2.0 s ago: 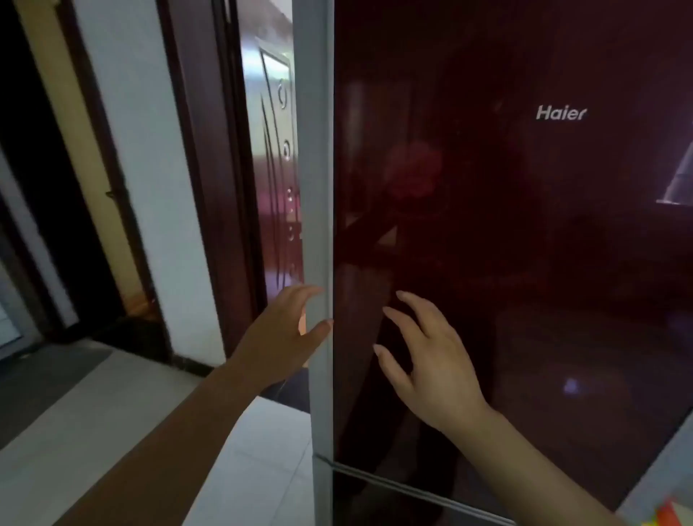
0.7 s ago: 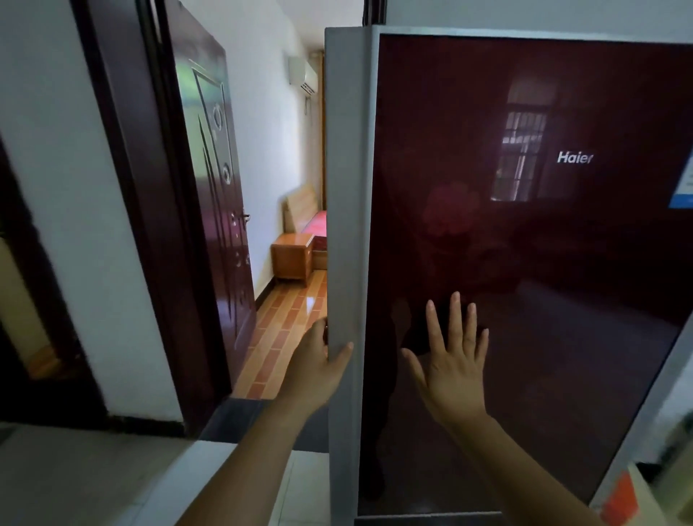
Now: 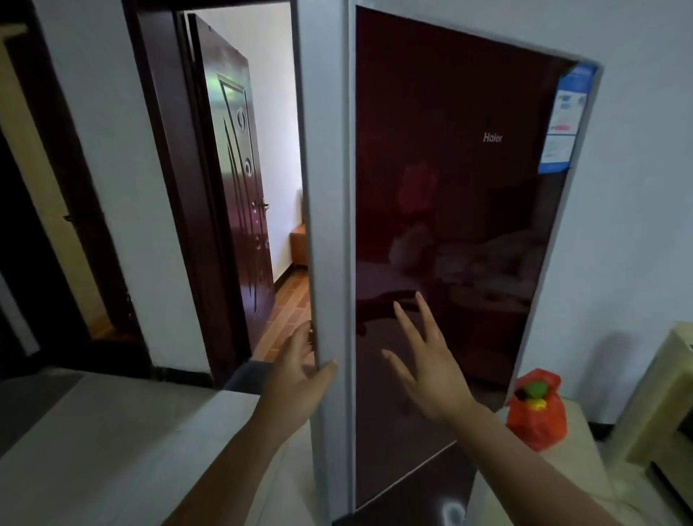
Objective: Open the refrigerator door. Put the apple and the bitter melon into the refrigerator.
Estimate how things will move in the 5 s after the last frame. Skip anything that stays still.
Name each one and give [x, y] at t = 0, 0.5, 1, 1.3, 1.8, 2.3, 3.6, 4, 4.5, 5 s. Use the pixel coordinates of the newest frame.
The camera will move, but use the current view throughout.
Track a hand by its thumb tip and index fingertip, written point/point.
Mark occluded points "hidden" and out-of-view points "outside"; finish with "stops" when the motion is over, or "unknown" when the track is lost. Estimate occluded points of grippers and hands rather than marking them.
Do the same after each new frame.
dark red refrigerator door: [444, 260] [549, 308] [670, 315] [676, 313] outside [673, 306] [534, 395] stops
left hand: [339, 358]/[328, 318] outside/[553, 494] outside outside outside outside outside outside outside/[666, 396] [604, 348]/[578, 357]
right hand: [383, 350]/[397, 300] outside/[582, 432] outside outside outside outside outside outside outside/[676, 387] [614, 358]/[597, 355]

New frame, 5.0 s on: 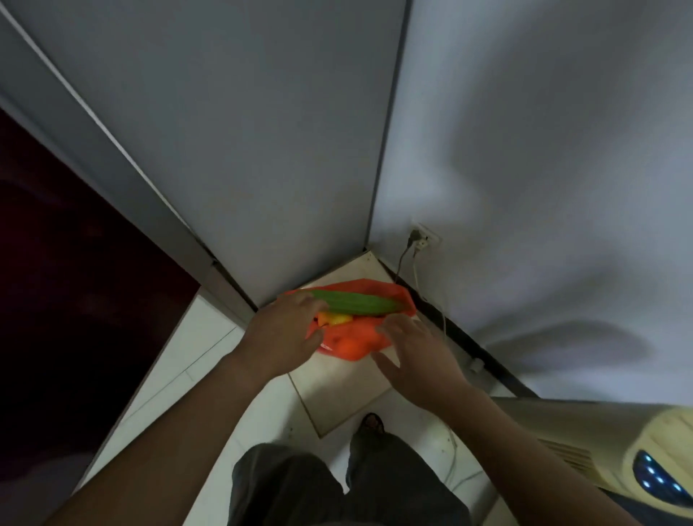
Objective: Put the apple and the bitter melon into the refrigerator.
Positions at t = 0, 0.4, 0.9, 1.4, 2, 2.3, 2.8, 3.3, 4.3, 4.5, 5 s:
green bitter melon: [352, 303] [352, 303] [335, 303] [314, 296] [409, 253] [399, 282] [394, 310] [354, 294] [204, 472] outside outside
yellow apple: [336, 318] [336, 318] [336, 318] [336, 318] [336, 318] [336, 318] [338, 314] [283, 291] outside outside hidden
left hand: [328, 328]/[325, 309] [315, 300]/[311, 292] [311, 307]/[311, 289] [293, 294]/[300, 266] [328, 298]/[325, 281] [342, 305]/[337, 291] [345, 321]/[335, 301] [293, 302]/[281, 265] outside outside unknown
right hand: [369, 352]/[372, 329] [351, 317]/[355, 304] [351, 314]/[353, 294] [323, 307]/[328, 283] [383, 280]/[389, 260] [381, 303]/[389, 285] [381, 322]/[391, 306] [340, 315]/[351, 294] outside/[189, 505] outside unknown

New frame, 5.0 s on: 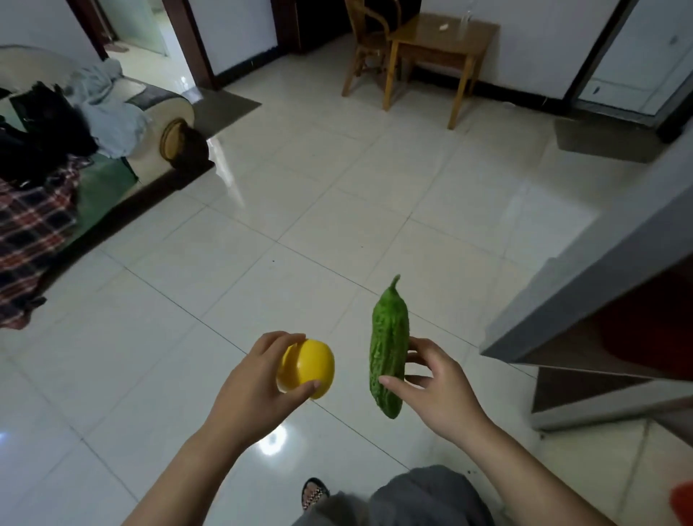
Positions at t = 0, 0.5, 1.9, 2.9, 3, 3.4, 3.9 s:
green bitter melon: [389, 347] [362, 231] outside outside outside outside outside
yellow apple: [306, 368] [320, 237] [677, 81] outside outside outside outside
left hand: [321, 385]/[307, 333] [328, 245]/[322, 216] [673, 101]/outside outside outside outside outside
right hand: [382, 379]/[392, 344] [353, 251]/[363, 229] [676, 118]/outside outside outside outside outside

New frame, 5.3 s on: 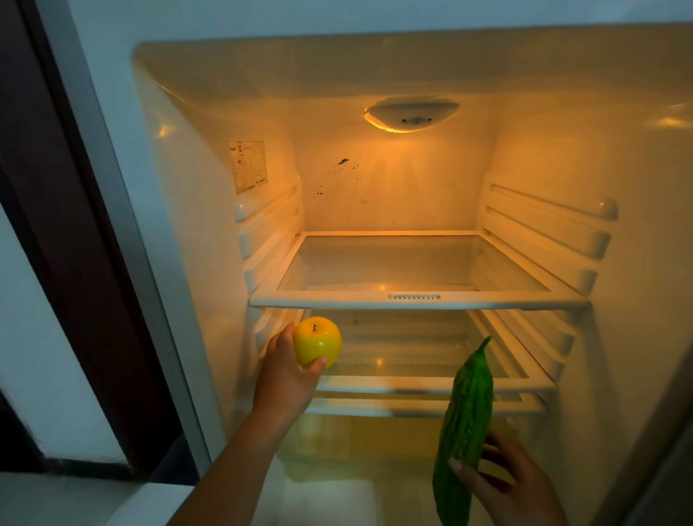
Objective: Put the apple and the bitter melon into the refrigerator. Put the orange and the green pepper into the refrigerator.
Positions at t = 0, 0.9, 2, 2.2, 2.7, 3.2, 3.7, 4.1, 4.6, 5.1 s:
green bitter melon: [465, 439] [442, 323] [334, 279] [335, 278] [342, 275] [319, 252] [308, 252] [308, 252] [308, 252] hidden
left hand: [327, 358]/[296, 319] [429, 396]/[417, 350] [335, 255]/[323, 246] [335, 280]/[330, 262] [339, 300]/[338, 263] [311, 277]/[305, 245] [318, 295]/[309, 266] [346, 426]/[342, 385] outside unknown
right hand: [446, 466]/[463, 424] [435, 328]/[435, 309] [415, 284]/[421, 245] [385, 294]/[382, 258] [352, 317]/[343, 279] [321, 264]/[320, 243] [382, 290]/[381, 266] [392, 407]/[390, 376] outside unknown

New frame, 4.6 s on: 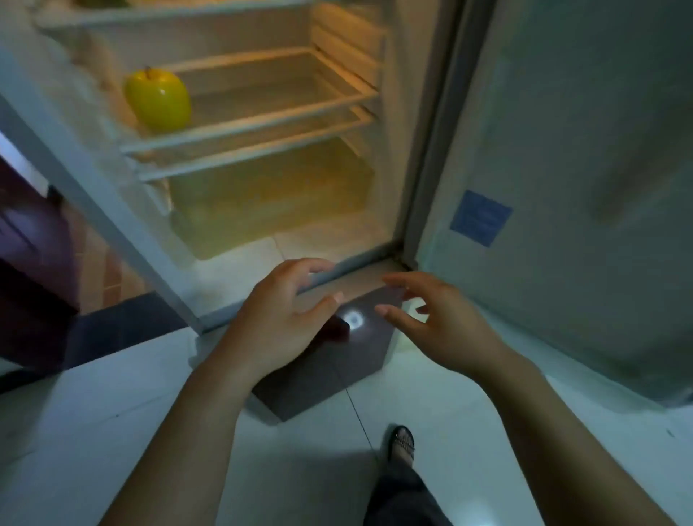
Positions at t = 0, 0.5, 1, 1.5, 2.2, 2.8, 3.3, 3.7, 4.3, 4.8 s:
left hand: [340, 288]/[339, 259] [531, 482]/[536, 447] outside outside outside [604, 195]/[581, 192] [491, 202]/[476, 204] [458, 212]/[443, 212] [430, 221]/[420, 230] [414, 234]/[393, 245]
right hand: [378, 306]/[379, 274] [600, 525]/[594, 475] outside outside outside [626, 180]/[602, 180] [522, 169]/[508, 171] [465, 191]/[452, 194] [432, 206]/[417, 214] [414, 220]/[399, 222]

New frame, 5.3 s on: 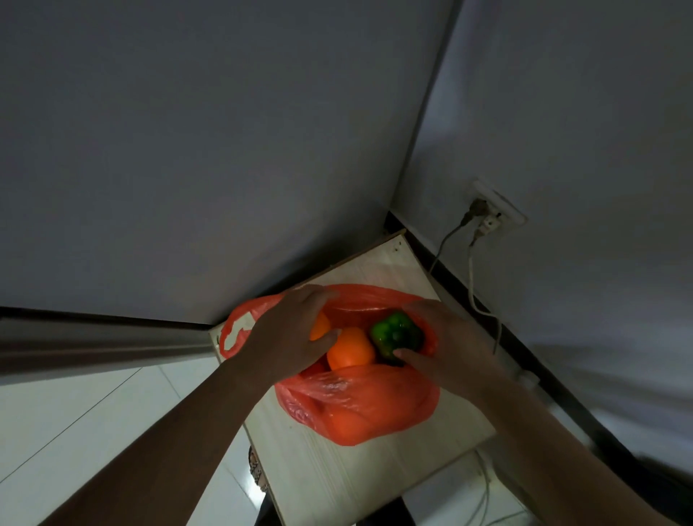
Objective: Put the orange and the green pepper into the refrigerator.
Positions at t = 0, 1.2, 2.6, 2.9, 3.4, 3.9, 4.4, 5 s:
orange: [351, 350] [361, 362] outside hidden hidden hidden hidden hidden
left hand: [345, 329]/[340, 286] [351, 377]/[373, 327] outside unknown
right hand: [395, 350]/[398, 297] [409, 370]/[403, 313] unknown

